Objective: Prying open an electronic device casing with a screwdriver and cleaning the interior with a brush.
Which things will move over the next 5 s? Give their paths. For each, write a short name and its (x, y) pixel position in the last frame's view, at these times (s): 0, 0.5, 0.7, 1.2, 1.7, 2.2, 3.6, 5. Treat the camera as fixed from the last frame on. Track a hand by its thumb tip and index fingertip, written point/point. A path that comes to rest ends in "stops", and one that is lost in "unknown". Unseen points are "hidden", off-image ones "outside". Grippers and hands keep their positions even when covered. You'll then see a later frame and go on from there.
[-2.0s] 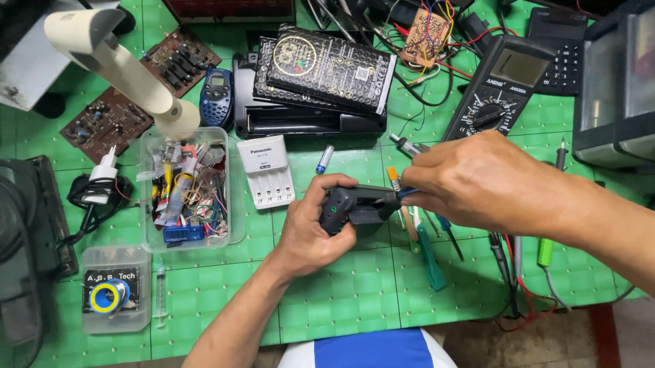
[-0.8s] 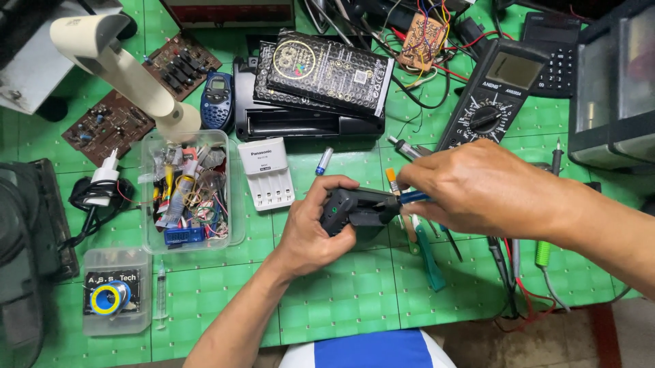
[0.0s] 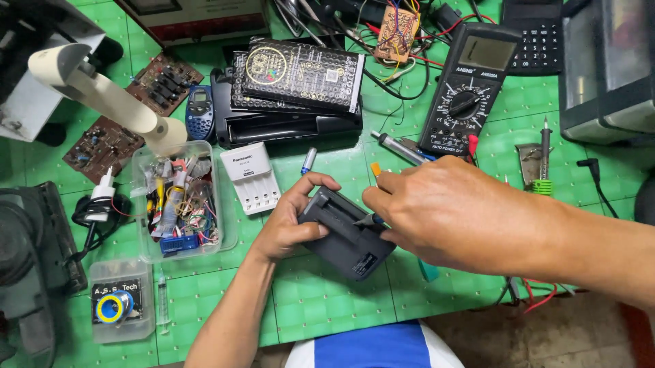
blue-handled screwdriver-like pry tool: (377, 220) (369, 212) (351, 203) (354, 204) (361, 201) (354, 200) (360, 198) (362, 196)
right hand: (388, 237)/(393, 212) (384, 212)/(405, 217) (393, 196)/(386, 208) (357, 206)/(388, 208) (368, 219)/(374, 192) (356, 209)/(384, 202) (358, 213)/(383, 191) (382, 195)/(381, 187)

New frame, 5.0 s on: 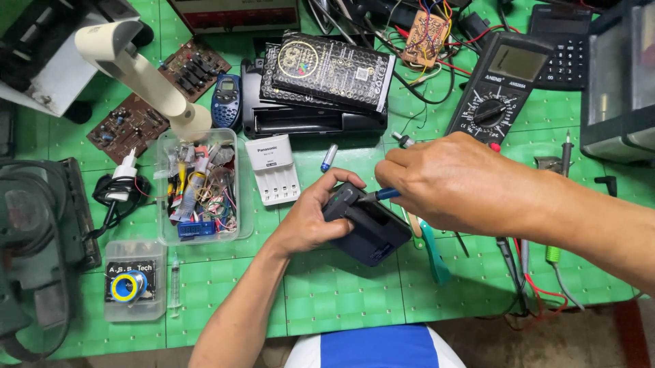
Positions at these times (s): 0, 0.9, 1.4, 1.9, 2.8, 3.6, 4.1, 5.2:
dark gray and silver portable cassette player: (366, 225) (365, 242) (363, 241) (363, 243) (362, 236) (363, 230) (371, 225) (363, 199)
blue-handled screwdriver-like pry tool: (387, 193) (381, 201) (393, 193) (385, 203) (465, 192) (467, 208) (471, 204) (471, 204)
left hand: (346, 225)/(361, 189) (354, 233)/(369, 200) (351, 232)/(368, 195) (353, 237)/(372, 202) (339, 225)/(358, 186) (335, 220)/(353, 180) (349, 222)/(363, 177) (354, 217)/(355, 173)
right hand: (407, 195)/(407, 186) (383, 198)/(420, 187) (395, 204)/(400, 191) (399, 210)/(406, 198) (469, 203)/(467, 188) (472, 223)/(469, 214) (473, 244)/(480, 248) (372, 241)/(381, 194)

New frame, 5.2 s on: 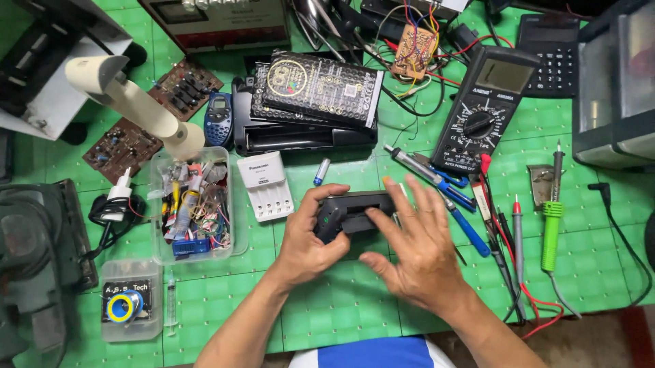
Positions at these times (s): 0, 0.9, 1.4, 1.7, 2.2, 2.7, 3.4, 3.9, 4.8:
dark gray and silver portable cassette player: (354, 215) (333, 199) (334, 198) (335, 197) (339, 203) (347, 210) (345, 203) stops
teal and white toothbrush: (403, 190) (403, 190) (433, 226) (430, 224) (417, 208) (417, 208) (417, 208) (417, 208) (426, 223)
small wooden paintbrush with orange bristles: (398, 214) (398, 214) (398, 214) (398, 214) (413, 213) (375, 209) (398, 219) (434, 214) (425, 202)
left hand: (345, 233)/(345, 190) (315, 214)/(299, 171) (325, 210)/(309, 168) (324, 211)/(307, 167) (328, 214)/(315, 168) (339, 220)/(329, 174) (341, 226)/(332, 184) (333, 222)/(320, 175) (337, 221)/(323, 176)
right hand: (362, 259)/(371, 211) (469, 237)/(470, 232) (427, 252)/(435, 236) (421, 244)/(430, 233) (425, 225)/(428, 224) (400, 228)/(397, 215) (407, 240)/(408, 230) (444, 221)/(438, 213) (433, 239)/(441, 231)

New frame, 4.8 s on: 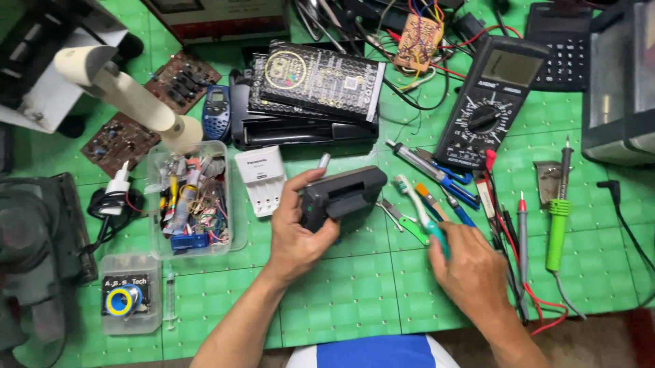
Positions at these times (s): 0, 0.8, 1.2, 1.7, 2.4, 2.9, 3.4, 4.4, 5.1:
dark gray and silver portable cassette player: (343, 197) (358, 221) (357, 221) (363, 243) (352, 219) (348, 215) (345, 213) (351, 215) (354, 219)
teal and white toothbrush: (428, 221) (400, 222) (404, 215) (417, 207) (442, 228) (434, 223) (438, 222) (429, 223) (410, 223)
left hand: (336, 217)/(322, 172) (342, 229)/(343, 179) (342, 226)/(343, 178) (344, 234)/(352, 188) (340, 229)/(339, 181) (341, 228)/(334, 178) (338, 227)/(330, 178) (340, 230)/(337, 180) (336, 225)/(334, 176)
right hand: (435, 236)/(443, 228) (422, 235)/(409, 226) (424, 220)/(411, 217) (435, 213)/(424, 209) (463, 242)/(453, 232) (459, 232)/(442, 226) (454, 232)/(448, 225) (450, 237)/(445, 226) (436, 238)/(425, 225)

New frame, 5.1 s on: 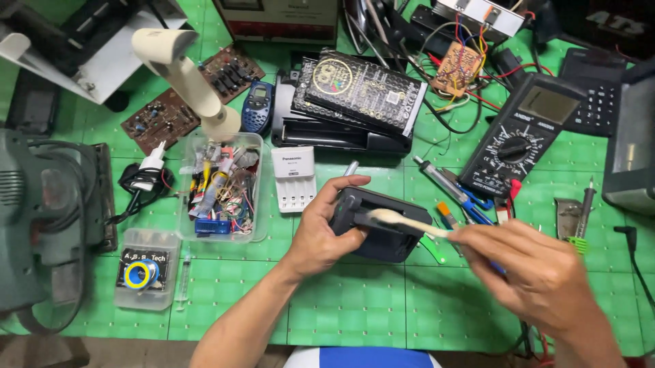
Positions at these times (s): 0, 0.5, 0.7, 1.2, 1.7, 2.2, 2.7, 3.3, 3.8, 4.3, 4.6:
dark gray and silver portable cassette player: (381, 225) (377, 224) (372, 220) (363, 215) (373, 227) (371, 216) (368, 193) (369, 191) (367, 194) (362, 201) (354, 202)
teal and white toothbrush: (446, 233) (431, 225) (449, 225) (451, 218) (448, 225) (492, 204) (428, 246) (437, 248) (436, 248) (456, 236) (422, 260)
left hand: (363, 228)/(366, 181) (364, 228)/(367, 179) (362, 223)/(361, 175) (359, 223)/(356, 175) (359, 222)/(362, 179) (356, 220)/(355, 174) (364, 232)/(365, 192) (374, 231)/(370, 204) (361, 237)/(359, 201) (364, 227)/(355, 180) (353, 226)/(354, 183)
right hand: (461, 253)/(453, 239) (461, 236)/(433, 229) (469, 238)/(456, 233) (477, 239)/(455, 229) (470, 238)/(450, 231) (517, 223)/(501, 208) (446, 274)/(442, 253) (451, 268)/(444, 252) (448, 272)/(445, 254) (464, 255)/(469, 233) (435, 277)/(435, 260)

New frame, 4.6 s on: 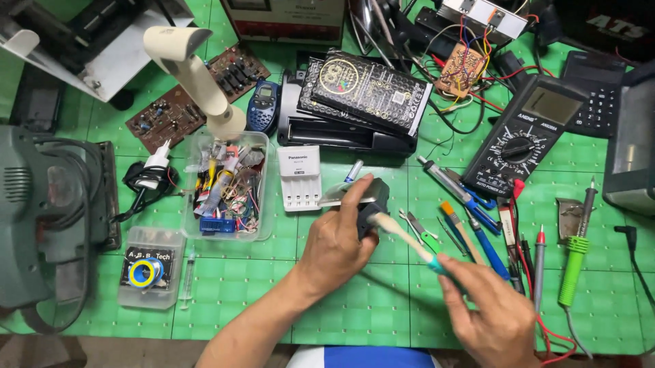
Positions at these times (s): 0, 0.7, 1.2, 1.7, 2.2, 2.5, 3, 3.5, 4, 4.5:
teal and white toothbrush: (431, 260) (435, 250) (443, 240) (429, 246) (418, 255) (421, 251) (436, 244) (438, 245) (444, 242) (459, 237)
left hand: (361, 226)/(363, 182) (368, 226)/(365, 181) (379, 221)/(372, 178) (378, 218)/(370, 176) (381, 220)/(369, 177) (375, 225)/(369, 175) (383, 221)/(371, 182) (384, 222)/(369, 176) (381, 220)/(366, 183) (379, 217)/(366, 195)
right hand: (444, 277)/(443, 260) (448, 259)/(447, 246) (453, 252)/(453, 235) (440, 265)/(438, 245) (432, 274)/(428, 250) (433, 266)/(429, 248) (447, 258)/(445, 239) (447, 261)/(449, 240) (451, 257)/(453, 238) (471, 254)/(475, 237)

